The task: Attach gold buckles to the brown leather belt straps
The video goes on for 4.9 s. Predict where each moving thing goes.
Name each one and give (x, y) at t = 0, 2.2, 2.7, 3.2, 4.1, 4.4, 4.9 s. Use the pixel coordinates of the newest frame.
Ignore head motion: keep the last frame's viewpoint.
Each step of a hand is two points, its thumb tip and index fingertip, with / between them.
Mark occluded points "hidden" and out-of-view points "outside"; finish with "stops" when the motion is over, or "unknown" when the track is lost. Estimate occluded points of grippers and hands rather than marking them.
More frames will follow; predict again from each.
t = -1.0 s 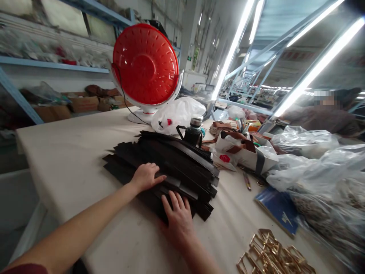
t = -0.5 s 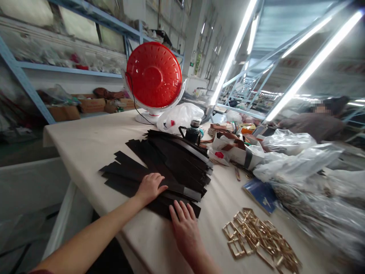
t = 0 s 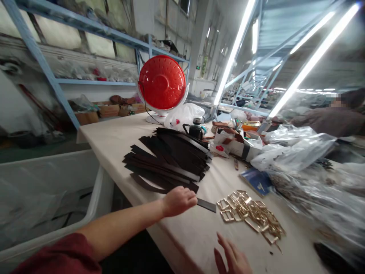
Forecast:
dark brown leather strap: (170, 194) hidden hidden (200, 223) outside outside outside
small dark leather loop: hidden hidden hidden outside (256, 267) outside (261, 264)
right hand: (220, 250)/(221, 232) outside outside outside (252, 250)/(254, 254) (264, 257)/(255, 256) (270, 265)/(261, 261)

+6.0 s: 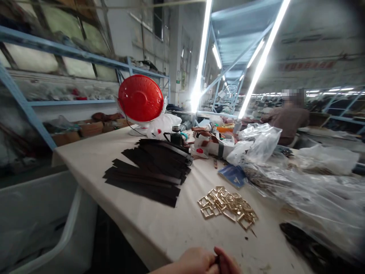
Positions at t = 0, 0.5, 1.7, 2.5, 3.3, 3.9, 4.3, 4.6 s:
dark brown leather strap: outside (209, 264) (182, 267) hidden hidden outside outside outside
gold buckle: hidden hidden (225, 229) (225, 227) (230, 250) outside (223, 273) outside
left hand: (218, 269)/outside outside/(219, 260) (209, 247)/(210, 249) unknown

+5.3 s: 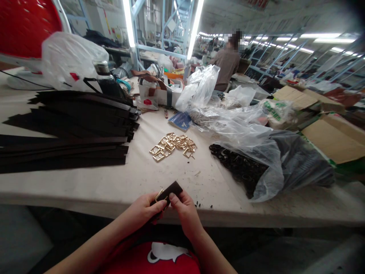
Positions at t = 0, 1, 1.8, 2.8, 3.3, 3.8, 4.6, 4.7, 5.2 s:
dark brown leather strap: (143, 230) (166, 203) (174, 183) (162, 196) (156, 214) (137, 228) (138, 228) (139, 230) (144, 228)
gold buckle: (161, 198) (168, 188) hidden hidden (168, 194) (181, 195) (182, 196) stops
small dark leather loop: hidden hidden (200, 168) (176, 177) hidden hidden hidden hidden hidden
left hand: (168, 202)/(164, 209) (175, 189)/(171, 187) (177, 178)/(175, 181) (173, 185)/(172, 180) (169, 197)/(169, 181) (169, 214)/(170, 212) (168, 208)/(169, 208) (166, 210)/(168, 210) (168, 210)/(171, 212)
right hand: (170, 196)/(166, 194) (176, 202)/(168, 193) (202, 165)/(201, 167) (178, 176)/(174, 177) (170, 191)/(164, 193) (172, 197)/(180, 203) (171, 197)/(170, 196) (170, 200)/(170, 199) (174, 198)/(173, 197)

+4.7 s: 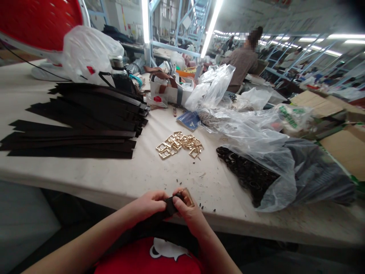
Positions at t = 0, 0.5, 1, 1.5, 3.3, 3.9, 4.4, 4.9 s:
dark brown leather strap: (145, 226) (149, 225) (149, 229) (150, 232) (142, 180) stops
dark brown leather strap: hidden hidden hidden hidden (101, 190) (92, 189) (129, 190) (145, 195)
dark brown leather strap: hidden hidden hidden hidden hidden (71, 131) (58, 139) (69, 133)
gold buckle: (187, 198) (189, 197) (189, 199) hidden (201, 188) stops
left hand: (170, 208)/(171, 208) (172, 208)/(175, 210) (175, 212)/(175, 213) (177, 215)/(180, 207) (147, 191)/(140, 192) (139, 177)/(138, 177) (62, 151)/(85, 144) (92, 136)/(101, 129)
right hand: (174, 198)/(174, 197) (178, 196)/(177, 196) (178, 200)/(180, 199) (179, 204)/(176, 207) (216, 181)/(217, 174) (149, 179)/(146, 176) (173, 179)/(167, 178) unknown

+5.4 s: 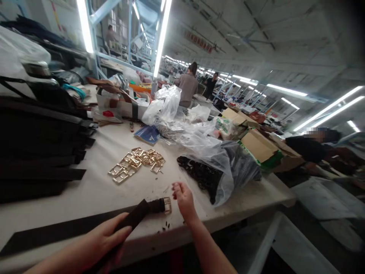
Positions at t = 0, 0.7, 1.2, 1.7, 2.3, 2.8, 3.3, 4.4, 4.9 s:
dark brown leather strap: (111, 247) (112, 256) (101, 263) (107, 257) (101, 256) (92, 245) (118, 207) (118, 203) hidden
gold buckle: hidden hidden hidden (152, 172) (152, 172) (152, 169) (155, 174) (137, 203) (147, 194)
small dark leather loop: hidden (192, 172) (149, 188) (146, 192) hidden hidden hidden hidden hidden
left hand: (136, 228)/(136, 227) (147, 214)/(143, 224) (138, 206)/(141, 210) (139, 210)/(141, 218) (137, 207)/(136, 204) (127, 193)/(130, 197) (125, 203)/(126, 208) (133, 200)/(131, 204) unknown
right hand: (175, 184)/(172, 186) (191, 169)/(190, 169) (152, 192)/(147, 190) (150, 190)/(145, 189) (141, 194)/(141, 193) (155, 170)/(154, 171) (163, 176)/(154, 180) (129, 211)/(134, 201) (149, 193)/(147, 189)

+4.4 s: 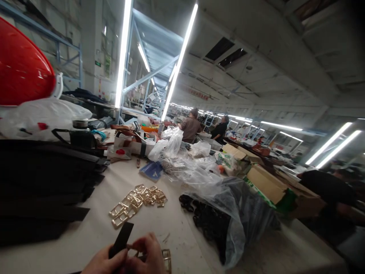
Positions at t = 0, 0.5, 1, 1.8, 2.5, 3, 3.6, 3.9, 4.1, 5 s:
dark brown leather strap: (117, 250) hidden hidden outside outside outside outside outside outside (119, 272)
gold buckle: (136, 252) (148, 239) (142, 249) outside outside outside outside (139, 270) outside hidden
small dark leather loop: hidden hidden hidden hidden hidden hidden hidden hidden (195, 218) (140, 248)
right hand: (125, 263)/(132, 250) (150, 239)/(147, 234) (147, 246)/(144, 241) (129, 271)/(128, 268) (139, 269)/outside outside (170, 248)/(163, 252) (201, 219)/(198, 216) (197, 219)/(193, 215) (146, 246)/(140, 244)

